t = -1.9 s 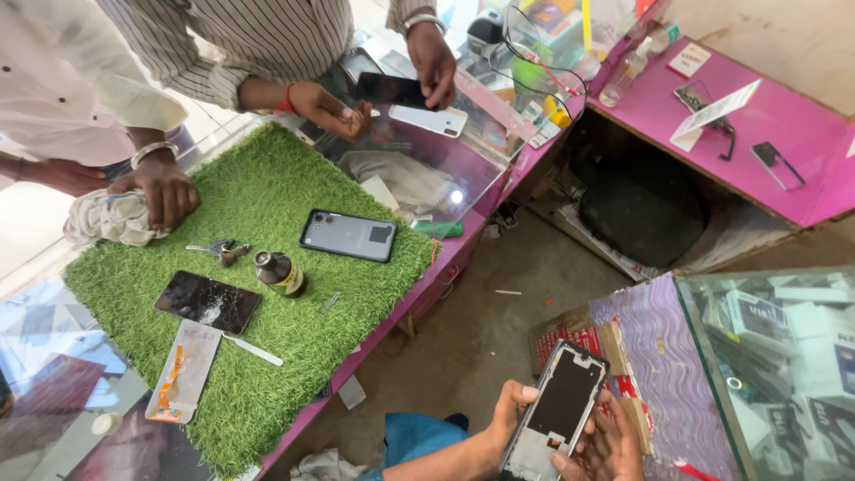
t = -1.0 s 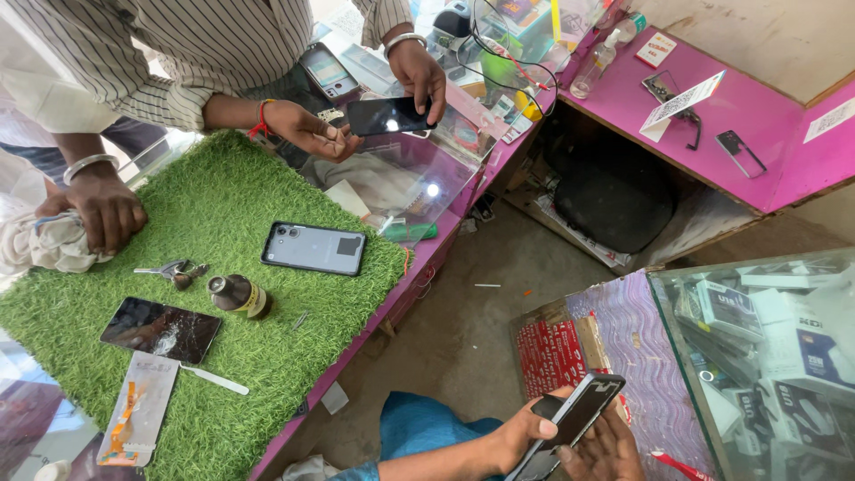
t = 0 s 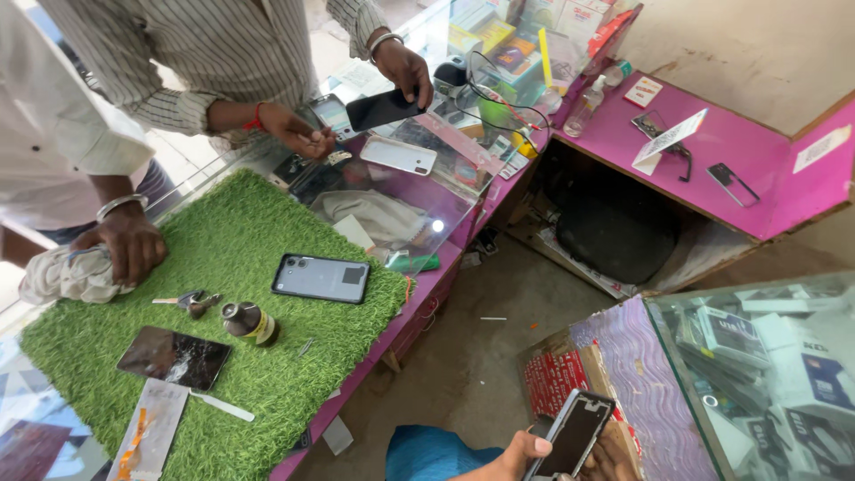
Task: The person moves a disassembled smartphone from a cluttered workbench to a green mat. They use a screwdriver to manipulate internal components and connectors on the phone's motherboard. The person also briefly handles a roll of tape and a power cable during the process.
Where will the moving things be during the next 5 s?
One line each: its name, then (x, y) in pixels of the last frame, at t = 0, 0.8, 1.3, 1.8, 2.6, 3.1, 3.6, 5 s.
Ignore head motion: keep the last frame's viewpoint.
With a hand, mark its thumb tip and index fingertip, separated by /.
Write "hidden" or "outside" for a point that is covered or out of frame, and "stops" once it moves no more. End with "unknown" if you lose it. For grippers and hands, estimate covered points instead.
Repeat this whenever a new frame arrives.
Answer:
disassembled smartphone: (570, 441) outside outside hidden outside outside outside outside
left hand: (518, 414)/(549, 415) outside outside unknown
right hand: (572, 467)/(599, 426) outside outside outside outside outside outside outside

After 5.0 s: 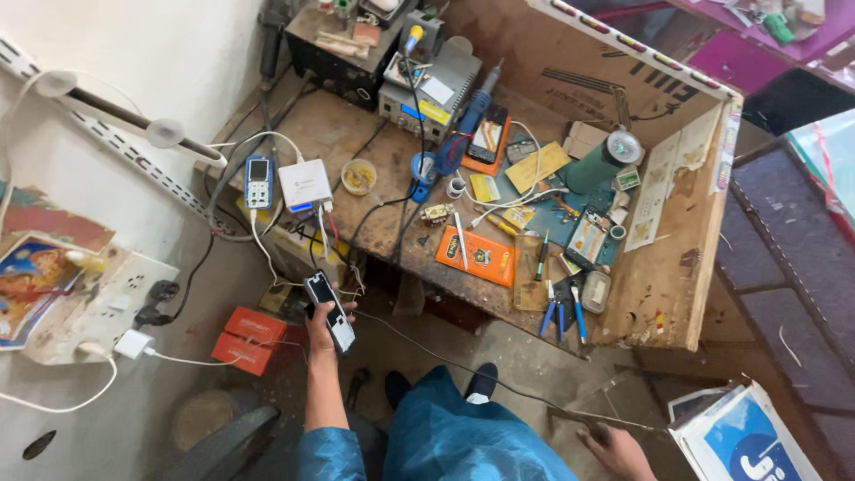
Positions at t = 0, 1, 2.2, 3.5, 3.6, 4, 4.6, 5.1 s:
disassembled smartphone: (330, 311) (398, 324) (394, 347) (355, 374) (360, 375) (424, 312) (531, 303) (532, 302)
dark charging cable: (474, 373) (480, 332) (459, 364) (433, 399) (439, 406) (472, 365) (566, 415) hidden
left hand: (329, 303)/(331, 283) (367, 318)/(394, 287) (372, 347)/(385, 307) (323, 397)/(342, 347) (325, 397)/(347, 347) (392, 317)/(423, 282) (536, 281)/(565, 293) (504, 255)/(538, 263)
right hand: (567, 425)/(584, 427) (497, 349)/(488, 332) (463, 366)/(455, 368) (647, 214)/(665, 196) (657, 222)/(677, 206) (549, 372)/(546, 350) (559, 420)/(565, 413) (527, 409)/(540, 398)

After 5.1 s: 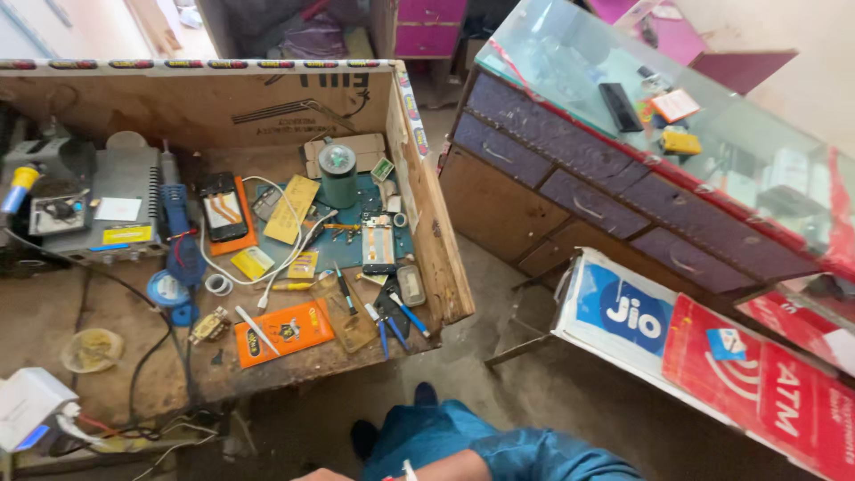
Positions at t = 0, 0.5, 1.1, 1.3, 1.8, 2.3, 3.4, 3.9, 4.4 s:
disassembled smartphone: (202, 455) outside (611, 369) (502, 326) (336, 231) (320, 234) (105, 259) (99, 272) (134, 257)
left hand: (159, 474)/(174, 434) outside/(178, 472) (648, 416)/(601, 312) (545, 351)/(489, 279) (345, 231)/(312, 196) (322, 240)/(290, 224) (88, 258)/(77, 251) (81, 270)/(78, 268) (122, 257)/(107, 245)
right hand: (303, 472)/(304, 448) outside (621, 439)/(612, 381) (580, 416)/(564, 366) (597, 383)/(589, 358) (596, 387)/(590, 364) (271, 245)/(277, 236) (185, 126)/(173, 109) (190, 120)/(197, 115)

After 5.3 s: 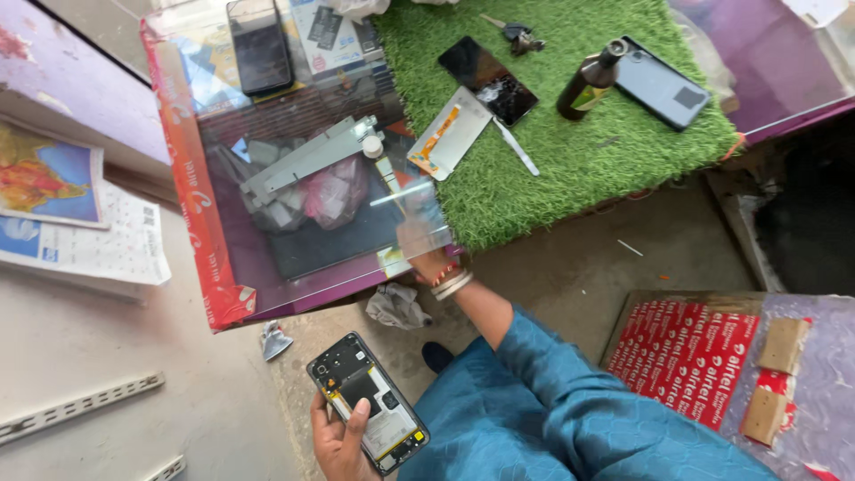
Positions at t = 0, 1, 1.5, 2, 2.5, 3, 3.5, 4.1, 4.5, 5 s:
disassembled smartphone: (367, 404) (372, 366) (361, 395) (360, 410) outside outside (334, 414) (614, 188) (639, 150) (635, 147)
small yellow screwdriver: (398, 206) (373, 106) (642, 25) (605, 62) (394, 385) (327, 309) (477, 353) (719, 113) (688, 102) (690, 95)
brown bottle with yellow label: (590, 83) (590, 83) (590, 83) (598, 80) (386, 376) (331, 304) stops
white bottle cap: (373, 146) hidden hidden (629, 30) (392, 354) (322, 293) (311, 303) stops
left hand: (364, 404)/(331, 378) (367, 368)/(336, 344) (359, 394)/(328, 369) (357, 415)/(325, 392) outside outside (323, 417)/(296, 386) (577, 161)/(622, 156) (610, 128)/(637, 126) (631, 130)/(618, 124)
right hand: (407, 233)/(410, 233) (370, 114)/(368, 85) (623, 38)/(648, 19) (593, 71)/(636, 24) (391, 391)/(379, 339) (323, 316)/(322, 266) (474, 362)/(477, 355) (684, 149)/(725, 118) (707, 101)/(693, 101) (695, 98)/(685, 92)

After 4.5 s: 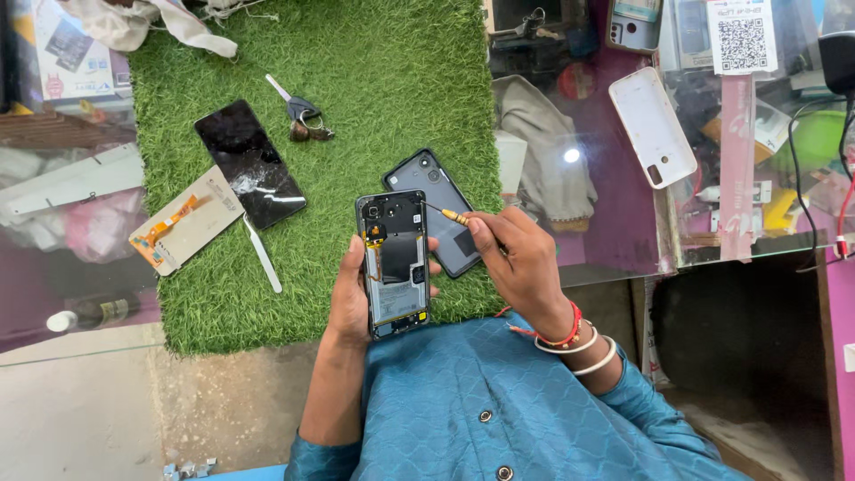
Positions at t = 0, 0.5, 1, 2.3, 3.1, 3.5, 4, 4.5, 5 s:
disassembled smartphone: (394, 263) (395, 254) (404, 234) (403, 261) (396, 268) (389, 264) stops
small yellow screwdriver: (458, 218) (464, 208) (473, 210) (477, 213) (491, 208) (479, 217) (466, 229) (492, 218) (498, 226)
left hand: (349, 237)/(414, 222) (382, 239)/(398, 211) (409, 242)/(413, 208) (389, 235)/(407, 217) (361, 233)/(421, 233) (343, 232)/(416, 230) (348, 231)/(417, 231) (343, 228)/(421, 223) (339, 226)/(421, 222)
right hand: (474, 225)/(470, 214) (465, 216)/(461, 201) (464, 214)/(483, 201) (461, 223)/(478, 206) (452, 214)/(481, 207) (465, 224)/(483, 219) (474, 231)/(474, 223) (504, 220)/(501, 216) (511, 229)/(508, 229)

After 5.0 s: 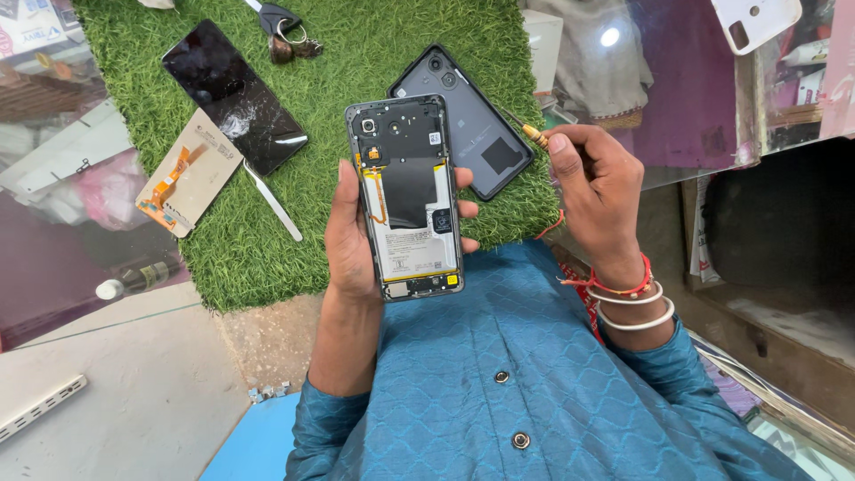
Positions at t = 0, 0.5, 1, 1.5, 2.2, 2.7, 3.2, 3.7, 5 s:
disassembled smartphone: (405, 198) (410, 195) (416, 196) (434, 190) (429, 188) (430, 188) (422, 194) (435, 199) (418, 185)
small yellow screwdriver: (536, 135) (514, 152) (504, 144) (502, 142) (502, 140) (485, 133) (514, 119) (484, 131) (471, 150)
left hand: (331, 163)/(434, 144) (298, 180)/(414, 138) (311, 187)/(414, 134) (399, 183)/(430, 143) (399, 173)/(419, 137) (403, 172)/(424, 137) (392, 169)/(418, 137) (397, 174)/(430, 142) (385, 162)/(411, 128)
right hand: (554, 138)/(549, 137) (527, 156)/(528, 145) (513, 148)/(516, 132) (507, 141)/(518, 139) (490, 155)/(516, 124) (487, 138)/(502, 132) (499, 142)/(516, 122) (466, 137)/(479, 124) (476, 155)/(495, 154)

